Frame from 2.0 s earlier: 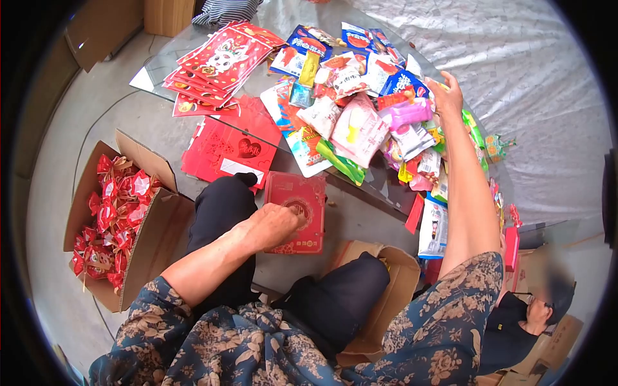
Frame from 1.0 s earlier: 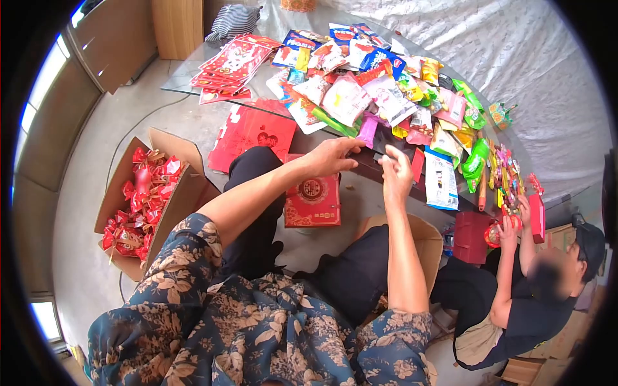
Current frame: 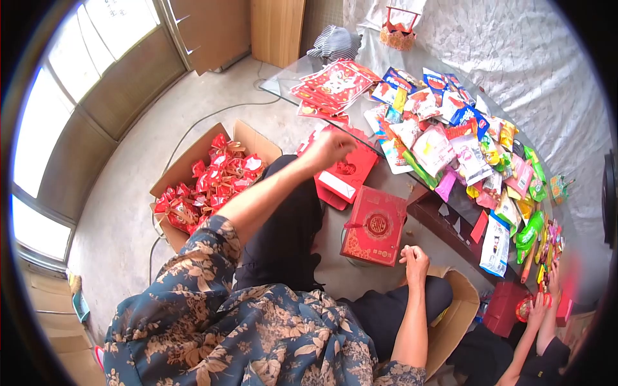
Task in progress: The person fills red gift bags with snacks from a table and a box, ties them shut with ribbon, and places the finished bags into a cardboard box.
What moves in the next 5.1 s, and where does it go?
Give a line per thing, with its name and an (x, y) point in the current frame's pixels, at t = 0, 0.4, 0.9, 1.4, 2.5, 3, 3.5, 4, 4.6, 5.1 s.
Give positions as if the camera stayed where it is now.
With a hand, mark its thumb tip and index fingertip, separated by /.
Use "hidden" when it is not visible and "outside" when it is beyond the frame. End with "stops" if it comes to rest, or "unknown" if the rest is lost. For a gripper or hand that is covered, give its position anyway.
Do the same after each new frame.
red cartoon-printed gift bag: (338, 82) (338, 82) (338, 82) (342, 79) (343, 80) (382, 188) (373, 225) (393, 245) (389, 239) (384, 238)
left hand: (352, 150)/(353, 148) (329, 97)/(334, 93) (328, 98)/(332, 97) (333, 97)/(333, 97) (334, 79)/(334, 77) (382, 141)/(386, 137) (365, 169)/(370, 160) (385, 259)/(390, 242) (386, 243)/(393, 237) (381, 229)/(383, 223)
right hand: (407, 246)/(404, 253) (406, 247)/(404, 251) (409, 250)/(408, 254) (409, 249)/(407, 254) (409, 251)/(407, 255) (413, 228)/(403, 219) (414, 248)/(410, 247) (415, 237)/(408, 235) (410, 234)/(406, 234) (413, 241)/(409, 243)

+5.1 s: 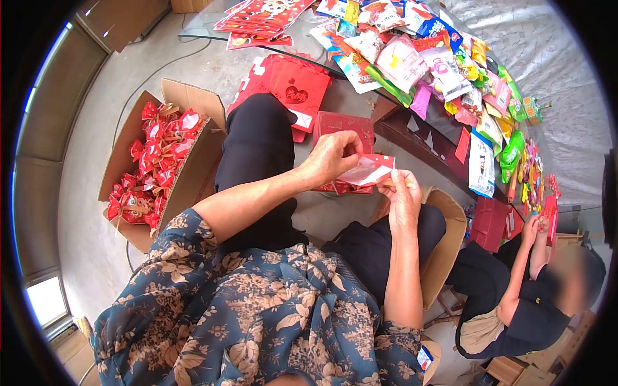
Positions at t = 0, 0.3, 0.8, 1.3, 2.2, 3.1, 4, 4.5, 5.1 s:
red cartoon-printed gift bag: (363, 174) (366, 168) (372, 162) (360, 179) (373, 189) (358, 177) (349, 156) (352, 158) (354, 166)
pale pink snack packet: (401, 61) (401, 61) (401, 61) (401, 61) (401, 61) (401, 61) (407, 54) (444, 107) (394, 154)
left hand: (356, 161)/(356, 154) (359, 163)/(358, 154) (360, 164)/(359, 156) (360, 162)/(357, 155) (352, 196)/(366, 189) (341, 179)/(344, 172) (344, 157)/(344, 153) (345, 158)/(347, 155) (350, 175)/(359, 172)
right hand: (395, 170)/(391, 172) (379, 183)/(382, 178) (359, 186)/(356, 179) (346, 174)/(344, 172) (389, 179)/(395, 160) (389, 164)/(383, 160) (431, 77)/(434, 72) (471, 132)/(474, 134) (418, 168)/(421, 169)

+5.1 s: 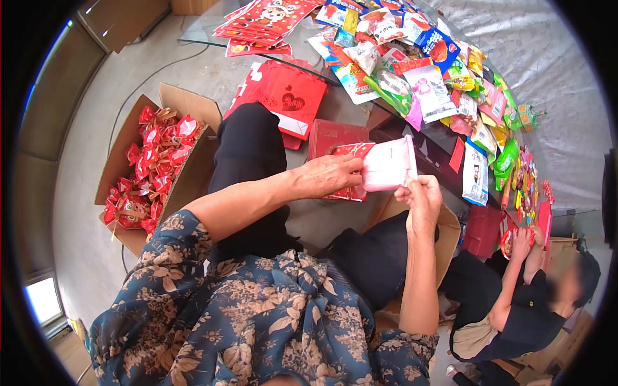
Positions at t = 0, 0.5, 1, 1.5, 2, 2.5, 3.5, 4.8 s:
red cartoon-printed gift bag: (348, 176) (344, 179) (357, 177) (358, 181) (355, 182) (356, 177) (358, 181) (360, 183)
pale pink snack packet: (388, 164) (363, 173) hidden hidden hidden hidden hidden hidden
white snack packet: (430, 93) (430, 93) (430, 93) (430, 93) (430, 93) (444, 95) (458, 110) (445, 142)
small purple snack packet: (414, 114) (414, 114) (414, 114) (414, 114) (414, 114) (414, 114) (425, 120) (426, 102)
right hand: (411, 178)/(414, 180) (376, 186)/(377, 190) (377, 177)/(377, 181) (384, 183)/(383, 187) (434, 124)/(451, 114) (456, 116)/(458, 120) (429, 129)/(436, 122) (452, 166)/(462, 165)

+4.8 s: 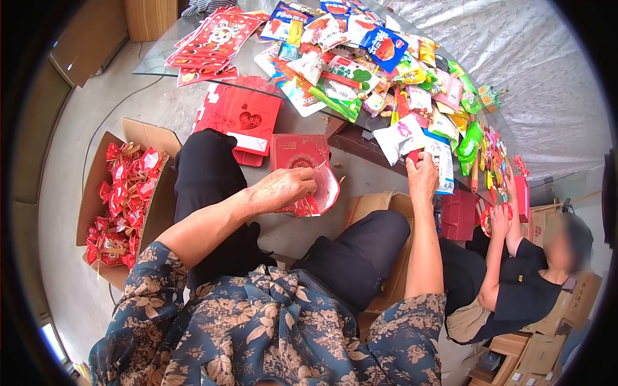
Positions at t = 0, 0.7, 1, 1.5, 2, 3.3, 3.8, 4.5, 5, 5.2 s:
small flat red packet: (414, 156) (421, 158) (436, 167) (441, 182) (434, 186) hidden hidden hidden hidden hidden
left hand: (305, 194)/(308, 191) (305, 195)/(312, 194) (312, 200)/(314, 199) (312, 203)/(315, 201) (312, 203)/(317, 203) (309, 206)/(313, 203) (305, 204)/(312, 206) (312, 197)/(314, 196) (308, 194)/(310, 191) (306, 196)/(306, 194)
right hand: (410, 161)/(421, 157) (426, 158)/(428, 161) (436, 172)/(440, 171) (433, 186)/(441, 189) (428, 193)/(436, 194) (361, 224)/(361, 224) (362, 229)/(363, 230) (408, 112)/(414, 107) (375, 106)/(387, 98) (373, 107)/(385, 99)

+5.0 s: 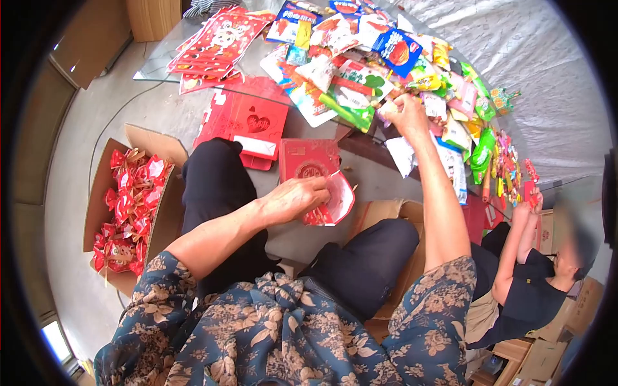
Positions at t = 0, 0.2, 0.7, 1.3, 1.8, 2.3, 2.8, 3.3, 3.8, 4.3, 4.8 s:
red cartoon-printed gift bag: (331, 202) (329, 204) (323, 205) (324, 199) (318, 186) (308, 185) (308, 176) stops
left hand: (316, 203)/(318, 201) (314, 206)/(314, 204) (311, 209)/(315, 206) (326, 187)/(333, 186) (309, 175)/(314, 172) (319, 195)/(322, 200) (320, 187)/(324, 191) stops
right hand: (386, 112)/(398, 103) (384, 114)/(397, 105) (348, 195)/(353, 185) (344, 200)/(336, 196) (328, 197)/(325, 197) (319, 207)/(316, 208) (316, 216)/(308, 216) (312, 210)/(307, 212) (311, 214)/(306, 217) (317, 210)/(310, 218) (315, 212)/(307, 222)

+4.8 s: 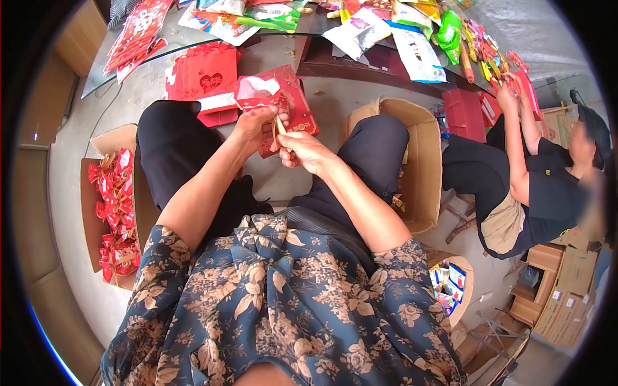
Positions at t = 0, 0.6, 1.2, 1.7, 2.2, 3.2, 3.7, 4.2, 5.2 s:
red cartoon-printed gift bag: (261, 101) (257, 100) (255, 101) (256, 101) (258, 101) (258, 105) (264, 111) (267, 111) (295, 103)
left hand: (274, 107)/(280, 110) (273, 107)/(280, 109) (272, 107)/(280, 110) (272, 106)/(278, 109) (271, 106)/(277, 108) (268, 107)/(275, 109) (276, 115)/(279, 115) (266, 112)/(272, 113) (291, 108)/(298, 109)
right hand: (279, 134)/(274, 148) (276, 138)/(275, 153) (264, 136)/(269, 141) (272, 142)/(268, 150) (273, 137)/(268, 148) (268, 166)/(276, 179) (267, 174)/(275, 188) (265, 172)/(271, 183) (291, 134)/(286, 133)

